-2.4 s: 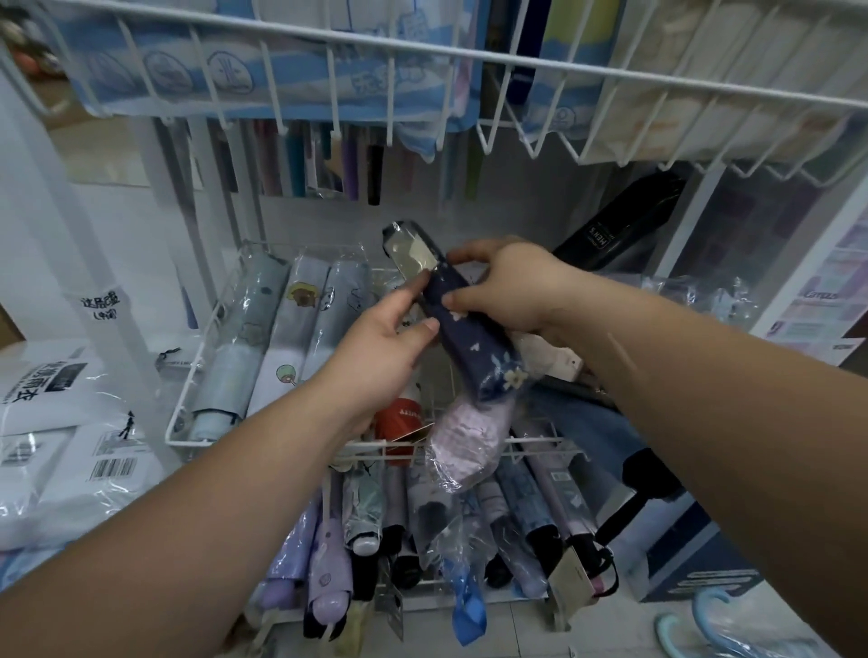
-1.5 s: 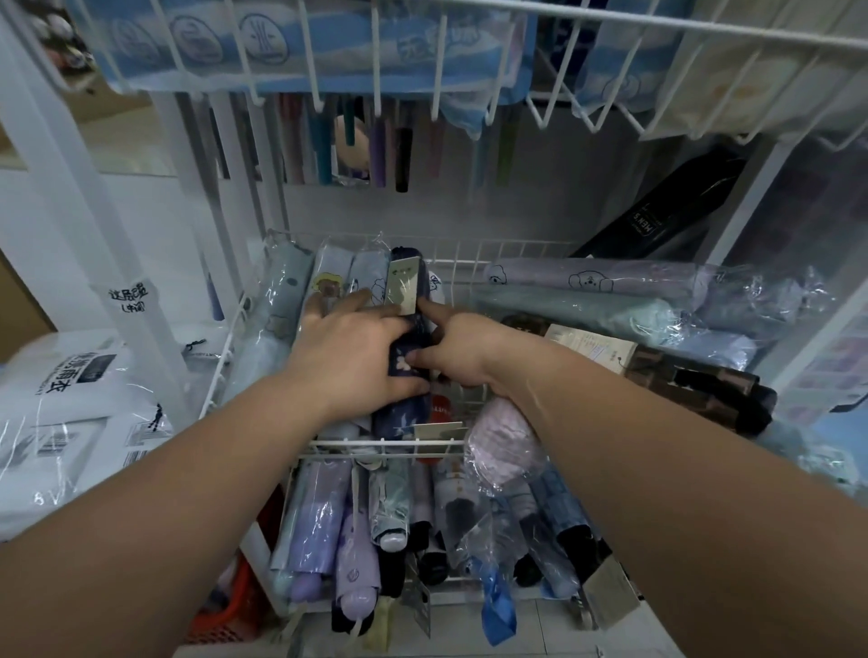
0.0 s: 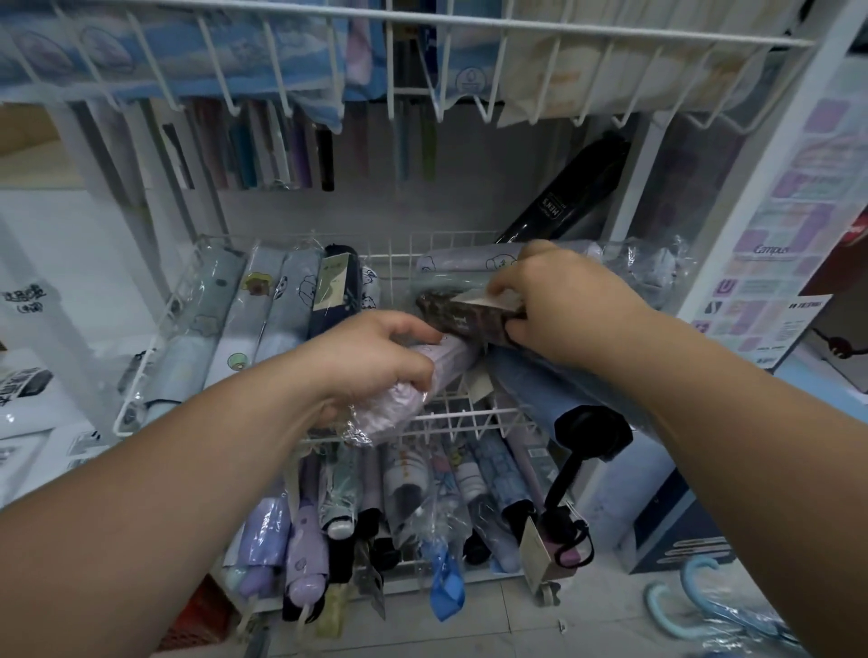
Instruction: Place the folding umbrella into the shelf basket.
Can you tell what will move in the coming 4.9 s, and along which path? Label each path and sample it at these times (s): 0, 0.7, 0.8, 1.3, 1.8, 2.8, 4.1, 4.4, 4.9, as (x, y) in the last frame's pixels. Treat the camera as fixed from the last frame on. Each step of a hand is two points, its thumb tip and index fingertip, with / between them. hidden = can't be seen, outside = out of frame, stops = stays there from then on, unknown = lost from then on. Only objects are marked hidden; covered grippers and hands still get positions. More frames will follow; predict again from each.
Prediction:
pale pink umbrella: (407, 387) (394, 346) (409, 342) (397, 331) (399, 344) hidden (415, 344) stops
brown checkered umbrella: (481, 319) (488, 275) (487, 279) (482, 309) (476, 312) (379, 328) (378, 319) stops
mint green umbrella: (448, 282) (448, 282) (448, 282) (448, 282) (448, 282) (448, 282) (494, 319) (498, 322) (505, 281)
lilac umbrella with dog drawing: (488, 258) (488, 258) (488, 258) (488, 258) (488, 258) (488, 258) (494, 278) (488, 279) (524, 235)
left hand: (431, 382)/(449, 337) (406, 342)/(402, 301) (429, 334)/(415, 295) (436, 356)/(420, 319) (403, 393)/(407, 330) (340, 347)/(340, 301) (500, 312)/(473, 287) (497, 307)/(472, 281) (504, 280)/(484, 240)
right hand: (503, 318)/(489, 290) (492, 272)/(491, 254) (492, 279)/(488, 259) (473, 287)/(469, 265) (459, 294)/(465, 274) (372, 320)/(389, 287) (522, 286)/(516, 259) (525, 293)/(496, 262) (557, 245)/(544, 202)

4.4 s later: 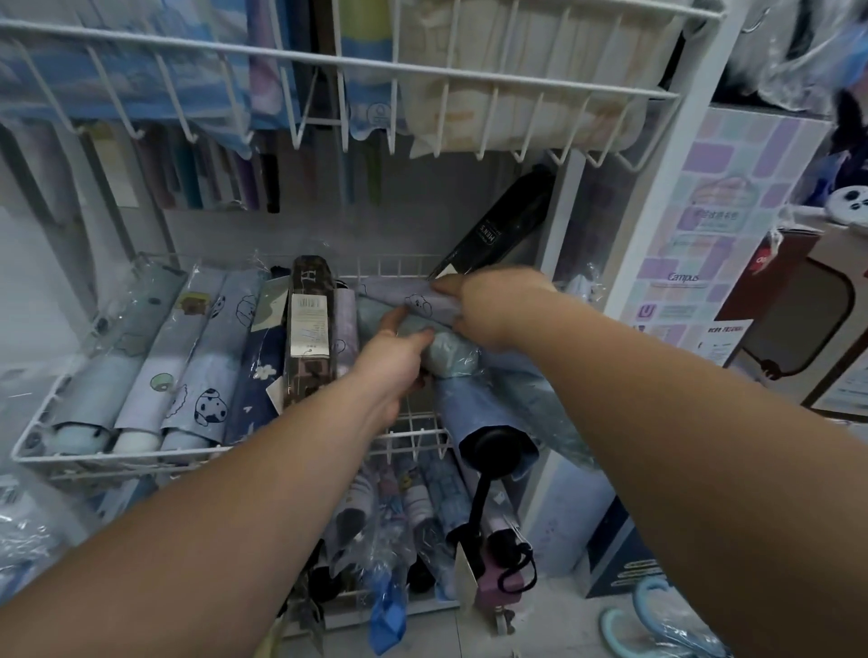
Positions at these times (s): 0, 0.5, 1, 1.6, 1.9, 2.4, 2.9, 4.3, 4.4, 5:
mint green umbrella: (427, 343) (420, 303) (146, 320) (111, 336) stops
lilac umbrella with dog drawing: (427, 301) (450, 259) (276, 293) (242, 320) (258, 328) stops
blue umbrella with black handle: (475, 410) (475, 410) (475, 410) (474, 410) (473, 410) (478, 427) (397, 399) (203, 326) stops
pale teal cartoon umbrella: (549, 411) (549, 411) (549, 411) (549, 411) (549, 411) (562, 432) (491, 395) (308, 344) (316, 376) (315, 305)
periwinkle umbrella in clear sleeve: (491, 350) (491, 350) (491, 350) (491, 350) (491, 350) (491, 350) (461, 326) (284, 257) (273, 275) (272, 300)
left hand: (433, 328)/(412, 303) (430, 302)/(416, 263) (172, 318)/(197, 274) (252, 326)/(259, 287) (464, 375)/(461, 349) (509, 415)/(483, 380) (410, 405)/(421, 372) (233, 336)/(221, 280) (249, 312)/(238, 260) (299, 302)/(300, 265)
right hand: (459, 315)/(434, 285) (473, 270)/(466, 228) (283, 319)/(306, 279) (276, 337)/(303, 285) (471, 363)/(482, 333) (513, 416)/(510, 375) (495, 377)/(487, 340) (285, 356)/(304, 313) (265, 378)/(277, 340) (409, 356)/(419, 342)

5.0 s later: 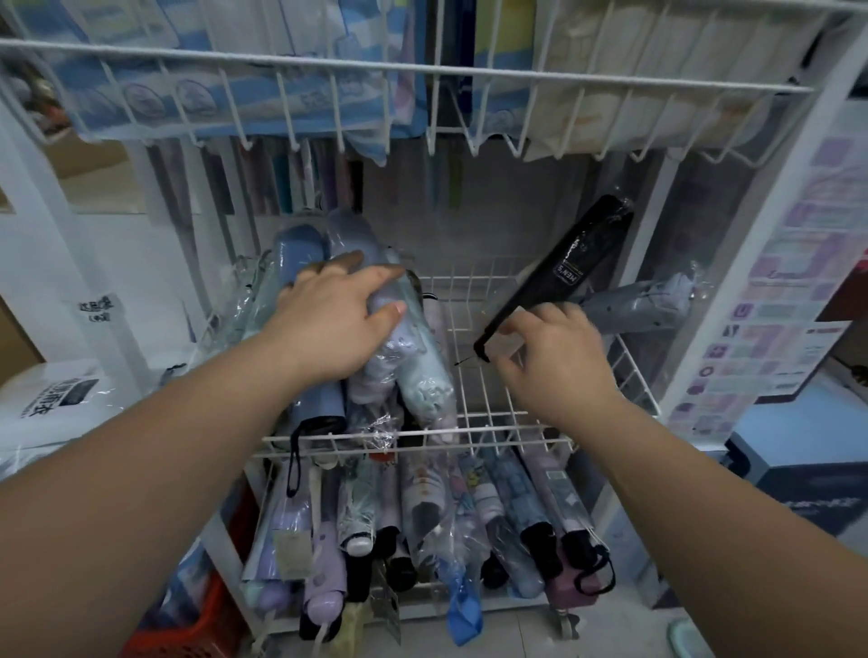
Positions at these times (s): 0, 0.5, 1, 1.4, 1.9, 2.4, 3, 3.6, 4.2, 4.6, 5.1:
periwinkle umbrella in clear sleeve: (373, 298) (339, 433) stops
black umbrella: (559, 271) (577, 267) (560, 287) (513, 289) (487, 339) (480, 345) (464, 374) (464, 374) (464, 374) (464, 374) (472, 359)
gray-blue cherry print umbrella: (631, 307) (622, 323) (619, 324) (572, 332) (557, 355) (547, 369) (549, 390) (549, 390) (549, 390) (549, 390) (548, 368)
white umbrella with yellow-sticker tag: hidden hidden hidden (578, 260) (578, 260) (578, 260) (570, 265) (574, 257) (548, 292) (534, 329) (514, 362)
left hand: (408, 300)/(401, 265) (570, 312)/(556, 263) (549, 326)/(531, 292) (525, 303)/(497, 294) (494, 366)/(516, 311) (488, 366)/(504, 345) (505, 321)/(515, 291) (546, 286)/(544, 265) (538, 283)/(531, 274) (510, 338)/(507, 317) (500, 380)/(486, 338)
right hand: (499, 353)/(506, 340) (623, 314)/(614, 302) (660, 305)/(658, 318) (604, 333)/(604, 320) (564, 365)/(558, 336) (552, 392)/(540, 348) (530, 315)/(544, 279) (534, 315)/(539, 280) (546, 292)/(561, 257) (520, 321)/(534, 276) (497, 355)/(523, 326)

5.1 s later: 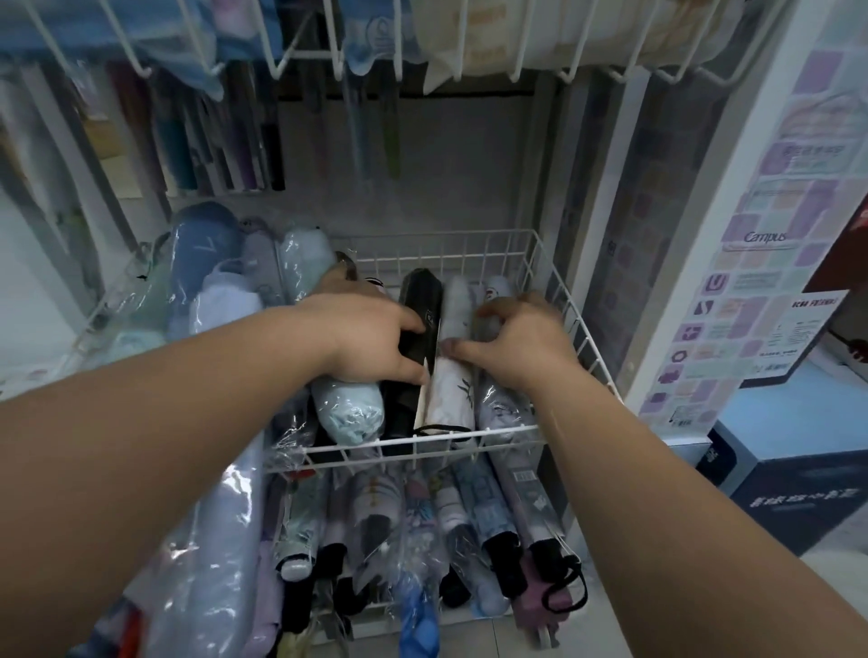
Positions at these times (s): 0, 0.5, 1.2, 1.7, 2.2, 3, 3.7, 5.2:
periwinkle umbrella in clear sleeve: (217, 454) (217, 454) (217, 454) (217, 454) (217, 454) (217, 454) (145, 535) (514, 335)
black umbrella: (411, 353) (409, 348) (409, 345) (407, 349) (404, 356) (401, 325) stops
gray-blue cherry print umbrella: (499, 360) (489, 355) (486, 353) (472, 339) (481, 352) (467, 340) stops
white umbrella with yellow-sticker tag: (452, 355) (443, 355) (444, 352) (433, 360) stops
left hand: (438, 377)/(428, 328) (437, 390)/(418, 346) (426, 427)/(433, 356) (407, 426)/(436, 347) (432, 410)/(426, 348) (300, 232)/(321, 227) (189, 316)/(188, 305) (499, 396)/(494, 351)
right hand: (439, 347)/(474, 312) (424, 379)/(461, 305) (438, 350)/(480, 276) (442, 323)/(467, 262) (457, 310)/(480, 298) (190, 508)/(225, 451) (166, 543)/(176, 444) (520, 329)/(521, 298)

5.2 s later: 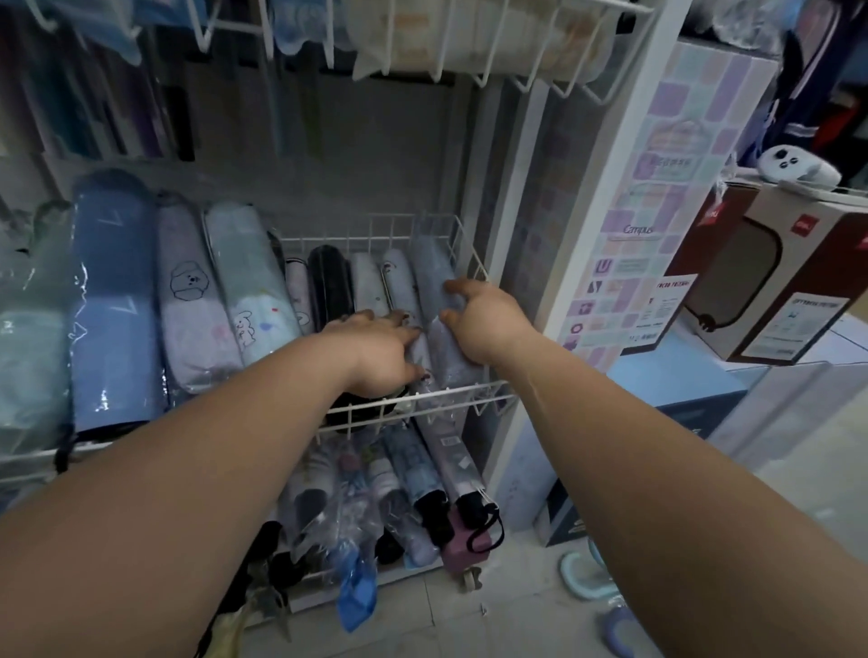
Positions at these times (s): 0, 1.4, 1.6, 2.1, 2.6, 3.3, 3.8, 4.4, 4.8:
pale teal cartoon umbrella: (252, 288) (252, 288) (260, 323) (281, 300) (444, 303) (469, 309) (477, 310) (441, 260) (441, 260)
periwinkle umbrella in clear sleeve: (442, 309) (419, 293) (340, 271) stops
left hand: (429, 367)/(423, 327) (391, 317)/(404, 314) (288, 279)/(301, 265) (257, 317)/(251, 278) (446, 304)/(425, 250) (490, 336)/(454, 268) (502, 349)/(458, 274) (154, 308)/(137, 266) (164, 339)/(143, 273)
right hand: (447, 306)/(447, 277) (447, 310)/(442, 296) (337, 277)/(348, 273) (276, 294)/(289, 248) (452, 294)/(449, 277) (546, 323)/(563, 287) (546, 321)/(563, 290) (246, 300)/(254, 267) (158, 330)/(210, 264)

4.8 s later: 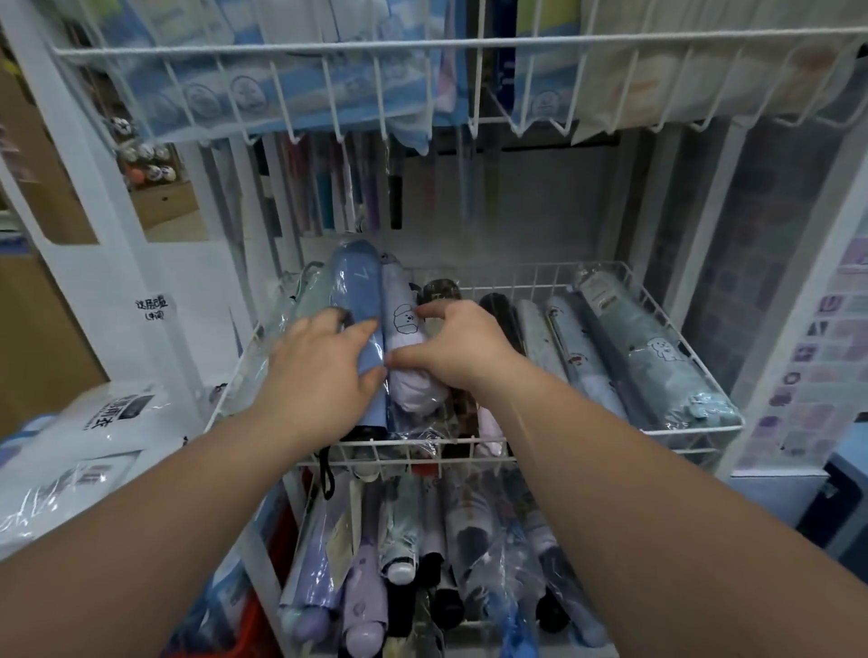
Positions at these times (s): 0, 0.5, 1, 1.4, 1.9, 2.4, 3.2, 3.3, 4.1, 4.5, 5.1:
mint green umbrella: (309, 298) (309, 298) (309, 298) (309, 298) (309, 298) (309, 298) (295, 351) (295, 351) (472, 311) (502, 355) (498, 356)
lilac umbrella with dog drawing: (407, 336) (555, 330) (594, 327) (604, 353) (613, 353) (607, 353) (577, 335) stops
blue umbrella with black handle: (358, 339) (396, 340) (403, 324) (542, 359) (571, 359) (572, 359) (538, 370) stops
left hand: (386, 363)/(372, 311) (425, 384)/(400, 312) (414, 340)/(412, 280) (549, 353)/(535, 306) (591, 383)/(556, 321) (580, 369)/(555, 321) (307, 348)/(299, 312) (307, 350)/(301, 310) (478, 314)/(461, 268) (505, 368)/(490, 332) (516, 417)/(496, 326)
right hand: (385, 355)/(416, 306) (559, 336)/(560, 298) (599, 342)/(589, 311) (601, 371)/(600, 352) (609, 356)/(592, 329) (606, 360)/(591, 331) (313, 340)/(325, 313) (311, 342)/(323, 311) (471, 297)/(473, 257) (489, 359)/(489, 333) (489, 358)/(493, 312)

